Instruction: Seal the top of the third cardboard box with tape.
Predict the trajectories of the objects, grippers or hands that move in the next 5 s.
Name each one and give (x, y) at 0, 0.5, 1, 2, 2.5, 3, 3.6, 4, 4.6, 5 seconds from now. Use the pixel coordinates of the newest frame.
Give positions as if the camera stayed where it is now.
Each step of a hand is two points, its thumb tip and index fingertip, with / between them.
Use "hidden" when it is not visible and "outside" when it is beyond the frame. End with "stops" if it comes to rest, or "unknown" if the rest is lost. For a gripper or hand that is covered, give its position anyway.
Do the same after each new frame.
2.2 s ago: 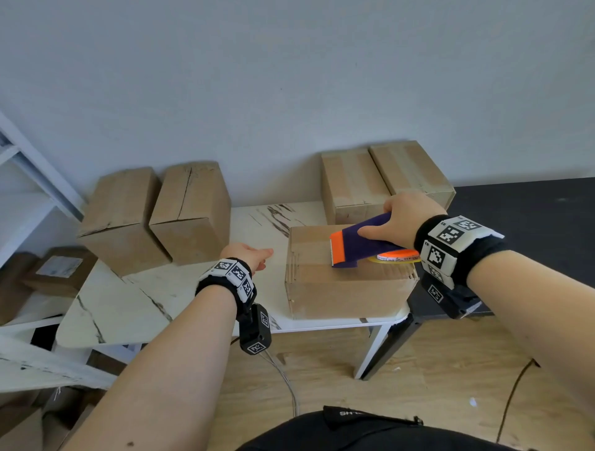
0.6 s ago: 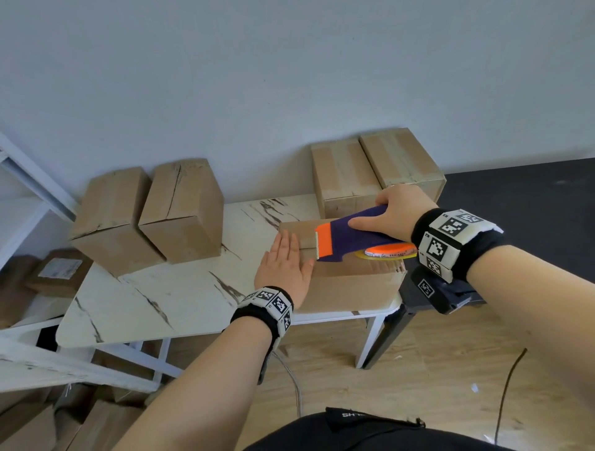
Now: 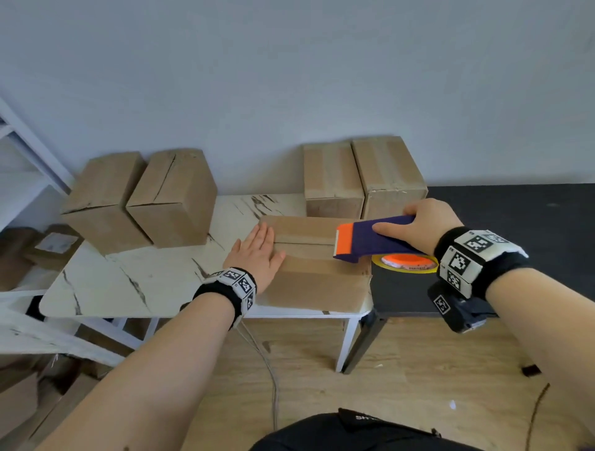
brown cardboard box: (311, 262) (311, 264) (314, 260) (283, 258) (267, 252) (274, 253) (282, 245) (275, 235) (273, 234) (269, 227)
purple and orange tape dispenser: (381, 242) (378, 238) (387, 240) (347, 253) (330, 258) (361, 275) (358, 280) (376, 293) (350, 290) (331, 276)
left hand: (283, 250)/(271, 226) (308, 254)/(291, 230) (360, 278)/(325, 233) (332, 296)/(308, 242) (307, 285)/(293, 243) (302, 278)/(284, 233) (298, 267)/(310, 236) (292, 256)/(298, 227) (306, 257)/(297, 228) (310, 254)/(294, 226)
right hand: (373, 223)/(405, 235) (371, 217)/(401, 230) (380, 218)/(413, 232) (340, 230)/(366, 245) (327, 239)/(349, 252) (360, 255)/(379, 270) (358, 262)/(375, 277) (379, 277)/(394, 294) (347, 272)/(368, 288) (328, 262)/(348, 274)

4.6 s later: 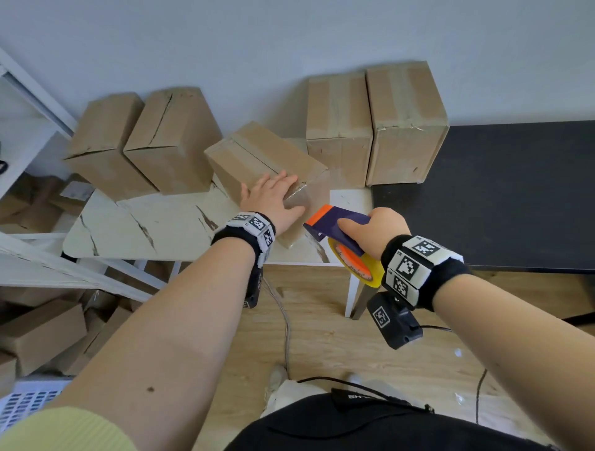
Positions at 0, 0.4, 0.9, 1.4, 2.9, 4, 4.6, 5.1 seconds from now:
brown cardboard box: (266, 179) (263, 172) (261, 171) (259, 172) (244, 178) stops
purple and orange tape dispenser: (344, 238) (325, 223) (325, 219) (343, 214) (263, 194) (280, 201) (294, 189) (292, 189)
left hand: (302, 204)/(294, 173) (307, 200)/(291, 170) (300, 204)/(292, 170) (270, 209)/(272, 174) (215, 173)/(229, 180) (189, 181)/(192, 182) (195, 198)/(193, 205) (205, 197)/(207, 204)
right hand: (343, 220)/(363, 236) (323, 208)/(342, 221) (326, 209)/(340, 222) (338, 207)/(358, 220) (257, 164)/(290, 185) (274, 184)/(302, 198) (285, 170)/(316, 180) (288, 170)/(317, 178)

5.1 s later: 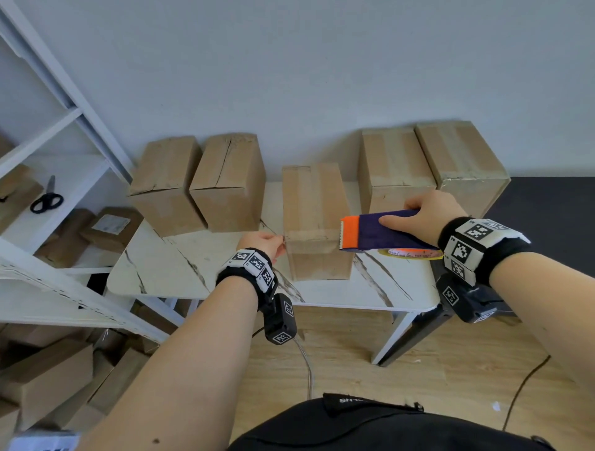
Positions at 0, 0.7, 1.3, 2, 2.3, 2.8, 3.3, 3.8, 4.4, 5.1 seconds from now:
brown cardboard box: (316, 219) (316, 219) (317, 217) (320, 215) (323, 216) (328, 215) (326, 216) (327, 215) (324, 214) (322, 211)
purple and orange tape dispenser: (385, 233) (387, 234) (390, 236) (406, 237) (435, 237) (433, 247) (432, 247) (471, 252) (425, 252) (396, 263)
left hand: (281, 238)/(286, 245) (288, 226)/(281, 223) (332, 252)/(330, 221) (333, 260)/(337, 224) (339, 262)/(337, 224) (357, 255)/(340, 221) (362, 259)/(356, 224) (365, 259)/(357, 223) (356, 265)/(363, 234) (358, 260)/(355, 231)
right hand: (380, 216)/(415, 224) (378, 216)/(407, 229) (379, 219)/(406, 232) (392, 219)/(421, 232) (419, 218)/(442, 234) (413, 228)/(436, 242) (412, 228)/(434, 242) (444, 234)/(466, 247) (400, 238)/(428, 246) (385, 253)/(398, 259)

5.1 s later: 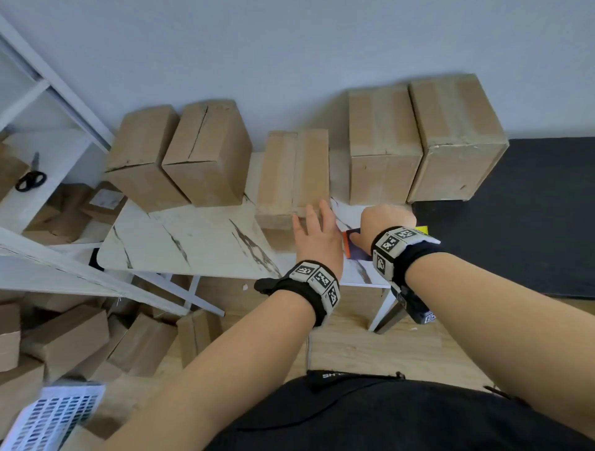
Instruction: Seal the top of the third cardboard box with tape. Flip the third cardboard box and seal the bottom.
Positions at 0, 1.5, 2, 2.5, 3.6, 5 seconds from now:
brown cardboard box: (294, 186) (294, 190) (293, 191) (290, 191) (290, 188) (272, 208)
purple and orange tape dispenser: (361, 244) (386, 241) stops
left hand: (329, 239)/(327, 208) (262, 218)/(267, 202) (263, 217)/(263, 199) (264, 226)/(262, 200) (279, 220)/(258, 209) (275, 246)/(270, 229)
right hand: (358, 231)/(370, 237) (330, 218)/(327, 197) (326, 218)/(331, 207) (327, 223)/(327, 199) (301, 218)/(329, 210) (305, 213)/(323, 208)

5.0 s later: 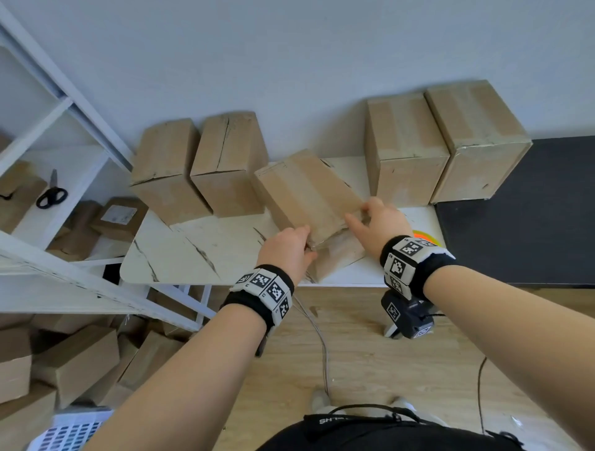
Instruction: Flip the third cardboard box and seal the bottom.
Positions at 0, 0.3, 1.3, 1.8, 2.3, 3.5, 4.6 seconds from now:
brown cardboard box: (311, 212) (312, 215) (296, 221) (297, 218) (290, 215) (319, 207) (320, 215)
purple and orange tape dispenser: (420, 240) (420, 240) (420, 240) (420, 240) (420, 240) (413, 238) (397, 216)
left hand: (317, 249)/(310, 233) (316, 248)/(314, 230) (265, 237)/(265, 231) (276, 244)/(238, 208) (272, 238)/(247, 232) (355, 213)/(351, 195) (350, 231)/(353, 218)
right hand: (346, 215)/(361, 210) (336, 223)/(368, 204) (330, 222)/(335, 213) (290, 226)/(332, 203) (309, 216)/(324, 196) (434, 221)/(444, 238) (422, 184)/(428, 213)

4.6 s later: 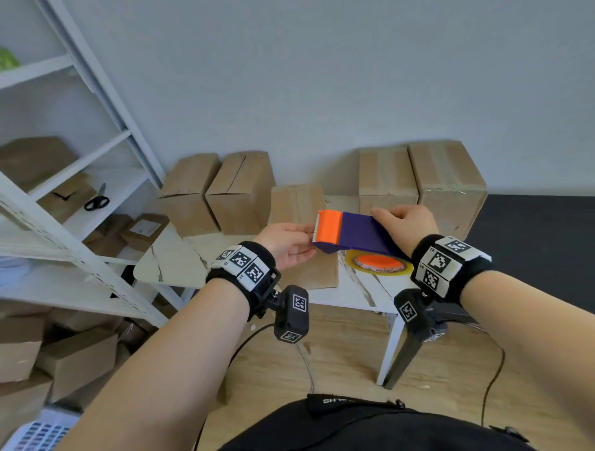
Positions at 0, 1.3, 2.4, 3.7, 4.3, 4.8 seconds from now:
purple and orange tape dispenser: (363, 238) (363, 233) (362, 234) (358, 252) (381, 255) (377, 264)
left hand: (312, 239)/(318, 230) (253, 246)/(251, 246) (272, 251)/(270, 262) (320, 265)/(318, 229) (316, 266)/(317, 230) (333, 242)/(318, 238)
right hand: (372, 207)/(380, 232) (362, 204)/(390, 221) (365, 207)/(391, 224) (360, 226)/(380, 249) (385, 231)/(408, 255) (378, 238)/(403, 261)

